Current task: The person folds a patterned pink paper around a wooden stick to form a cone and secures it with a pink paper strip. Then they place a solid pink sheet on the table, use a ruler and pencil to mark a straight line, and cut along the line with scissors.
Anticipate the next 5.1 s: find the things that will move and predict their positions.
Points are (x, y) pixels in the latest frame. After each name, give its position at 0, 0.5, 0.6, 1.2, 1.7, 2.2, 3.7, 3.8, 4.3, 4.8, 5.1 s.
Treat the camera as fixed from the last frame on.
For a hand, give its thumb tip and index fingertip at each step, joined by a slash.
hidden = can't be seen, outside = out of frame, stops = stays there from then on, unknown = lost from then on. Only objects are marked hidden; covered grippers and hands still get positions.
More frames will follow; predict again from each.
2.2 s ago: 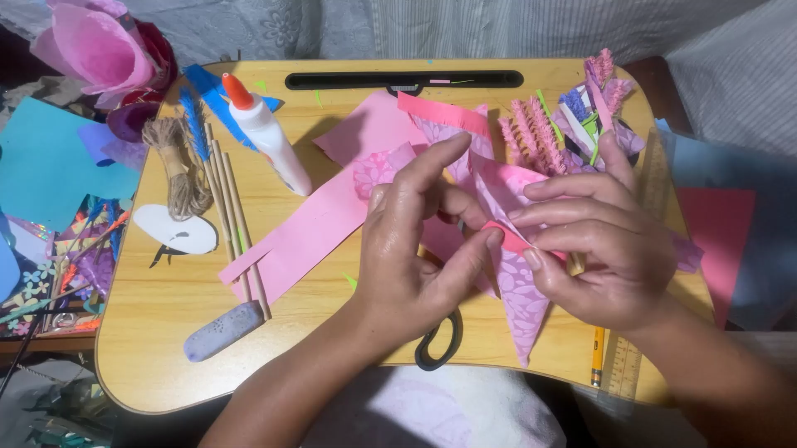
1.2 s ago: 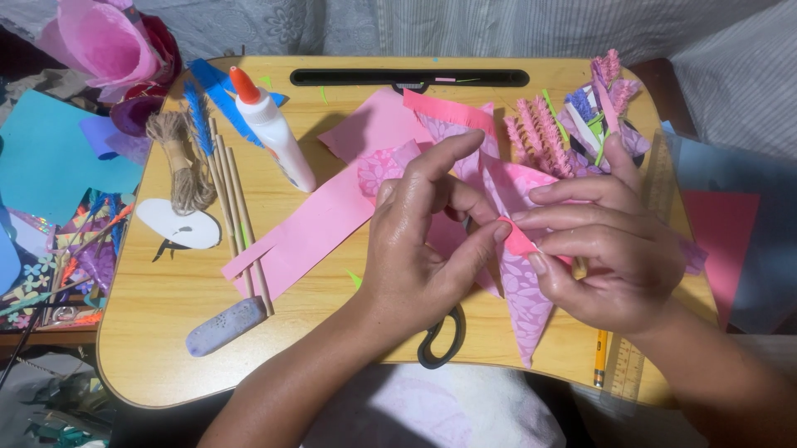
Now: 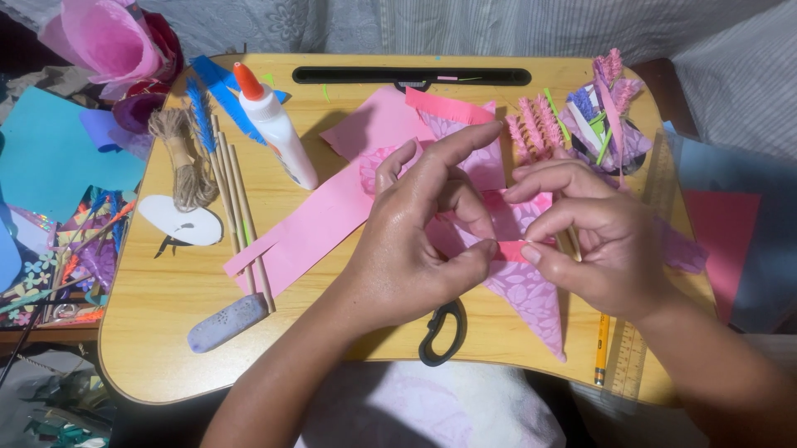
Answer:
floral pink paper cone with coral trim: (523, 276) (528, 275) (527, 276) (528, 281) (525, 278) (520, 271) (505, 246) (505, 246) (505, 246) (500, 244) (493, 248)
left hand: (490, 253)/(497, 129) (494, 254)/(487, 123) (475, 247)/(489, 124) (501, 256)/(511, 141) (496, 251)/(507, 140) (487, 250)/(498, 134) (434, 160)/(425, 137) (427, 156)/(426, 134) (400, 133)/(416, 157) (447, 180)/(428, 119) (480, 212)/(425, 99)
right hand: (520, 247)/(525, 248) (523, 245)/(525, 244) (523, 247)/(525, 244) (518, 249)/(518, 249) (512, 247)/(513, 245) (504, 239)/(522, 208) (624, 164)/(613, 177) (629, 161)/(614, 165) (576, 203)/(557, 196) (556, 226)/(525, 214) (544, 229)/(518, 223)

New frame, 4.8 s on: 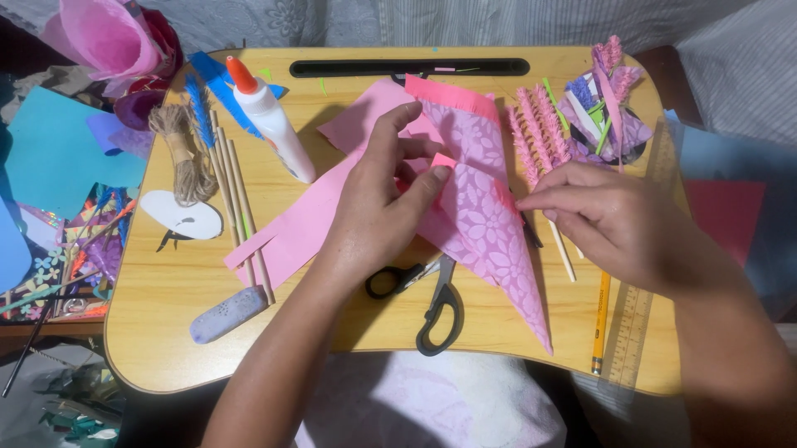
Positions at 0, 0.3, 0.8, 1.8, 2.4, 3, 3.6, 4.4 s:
floral pink paper cone with coral trim: (496, 234) (489, 237) (487, 237) (508, 241) (521, 264) (511, 239) (558, 148) (522, 133)
left hand: (443, 171)/(423, 110) (475, 202)/(419, 90) (438, 211)/(425, 90) (490, 239)/(494, 165) (525, 247)/(555, 196) (499, 270)/(499, 129) (531, 288)/(512, 153) (452, 198)/(451, 124)
right hand: (554, 216)/(522, 205) (542, 219)/(515, 213) (532, 203)/(507, 160) (535, 204)/(541, 119) (534, 195)/(554, 102) (529, 216)/(557, 98) (592, 186)/(742, 66) (637, 158)/(614, 176)

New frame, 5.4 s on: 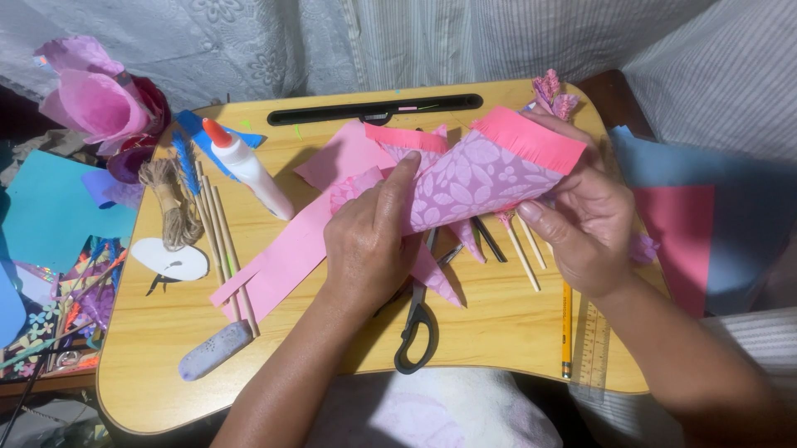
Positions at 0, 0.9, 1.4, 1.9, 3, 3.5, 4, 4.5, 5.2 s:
floral pink paper cone with coral trim: (483, 174) (490, 171) (466, 184) (460, 173) (462, 170) (479, 157) (489, 161) (489, 175) (480, 178)
left hand: (405, 198)/(414, 153) (427, 224)/(426, 165) (440, 250)/(448, 192) (433, 256)/(441, 224) (420, 228)/(420, 176) (396, 211)/(411, 163) (404, 208)/(415, 163) (476, 231)/(505, 210) (444, 224)/(491, 191)
right hand: (525, 198)/(522, 173) (537, 198)/(529, 183) (608, 150)/(578, 200) (616, 144)/(592, 165) (551, 159)/(556, 144) (533, 179)/(578, 127) (536, 174)/(584, 123) (523, 186)/(563, 130) (520, 191)/(548, 128)

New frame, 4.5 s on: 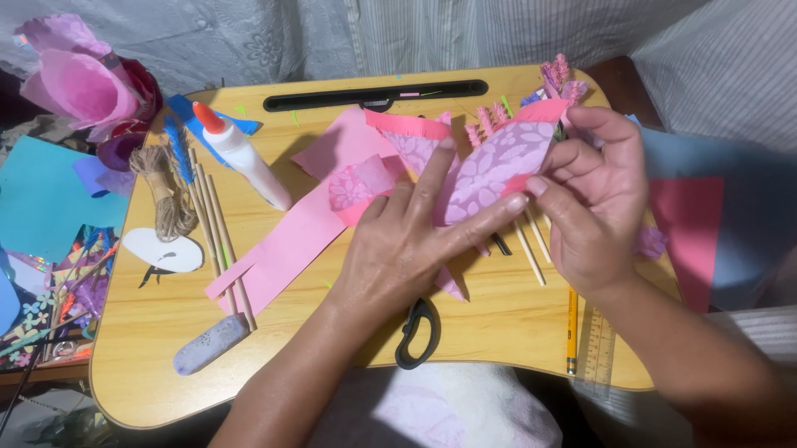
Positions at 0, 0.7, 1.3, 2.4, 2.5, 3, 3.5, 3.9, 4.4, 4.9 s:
floral pink paper cone with coral trim: (496, 168) (485, 171) (479, 171) (483, 178) (479, 178) (384, 155) (359, 149) (486, 143) (543, 157) (497, 160)
floral pink paper cone with coral trim: (361, 193) (361, 193) (361, 193) (361, 193) (361, 193) (361, 193) (361, 193) (361, 193) (361, 193) (391, 230)
left hand: (480, 226)/(513, 205) (447, 219)/(498, 185) (465, 263)/(495, 186) (454, 237)/(476, 168) (460, 237)/(461, 158) (421, 223)/(358, 100) (409, 206)/(325, 89) (505, 208)/(441, 100) (541, 242)/(460, 150) (380, 173)/(310, 95)
right hand: (531, 180)/(575, 121) (529, 185)/(560, 119) (523, 207)/(506, 169) (563, 173)/(569, 122) (564, 169)/(569, 124) (539, 176)/(557, 119) (550, 159)/(577, 106) (670, 119)/(711, 58) (706, 100)/(744, 42) (570, 140)/(601, 84)

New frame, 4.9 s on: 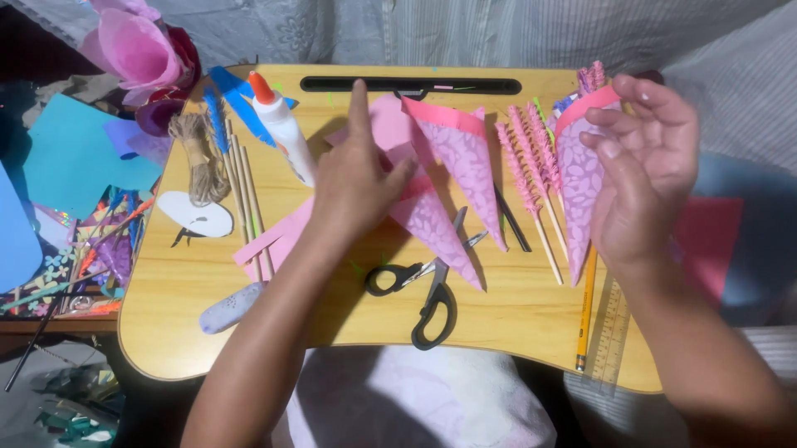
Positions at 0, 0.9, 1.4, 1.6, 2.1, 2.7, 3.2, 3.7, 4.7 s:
floral pink paper cone with coral trim: (426, 214) (450, 235) (447, 233) (443, 234) (439, 220) (449, 229) stops
left hand: (412, 161)/(354, 80) (438, 203)/(413, 95) (437, 208)/(409, 89) (430, 207)/(407, 87) (430, 196)/(390, 87) (439, 184)/(453, 157) (459, 211)/(473, 186) (447, 183)/(458, 203) (459, 206)/(458, 202)
right hand: (604, 145)/(641, 93) (522, 220)/(457, 159) (471, 265)/(450, 169) (460, 281)/(455, 169) (534, 193)/(500, 133) (531, 186)/(518, 155) (505, 218)/(509, 192) (522, 198)/(503, 188) (522, 206)/(521, 194)

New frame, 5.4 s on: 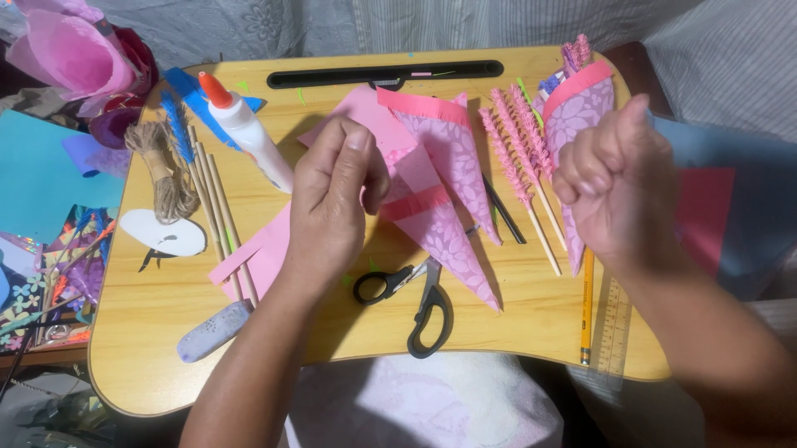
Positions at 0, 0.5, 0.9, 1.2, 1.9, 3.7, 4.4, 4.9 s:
solid coral-pink paper sheet: (704, 218) (704, 218) (704, 218) (704, 218) (704, 218) hidden (420, 245) (247, 268)
left hand: (361, 133)/(366, 172) (469, 231)/(482, 223) (420, 190)/(403, 188) (367, 153)/(368, 140) (537, 213)/(466, 239) (457, 315)/(420, 269) (276, 305)/(334, 186) (206, 378)/(160, 299)
right hand: (647, 107)/(615, 178) (545, 156)/(544, 150) (556, 151)/(565, 156) (564, 155)/(571, 156) (589, 177)/(612, 184) unknown

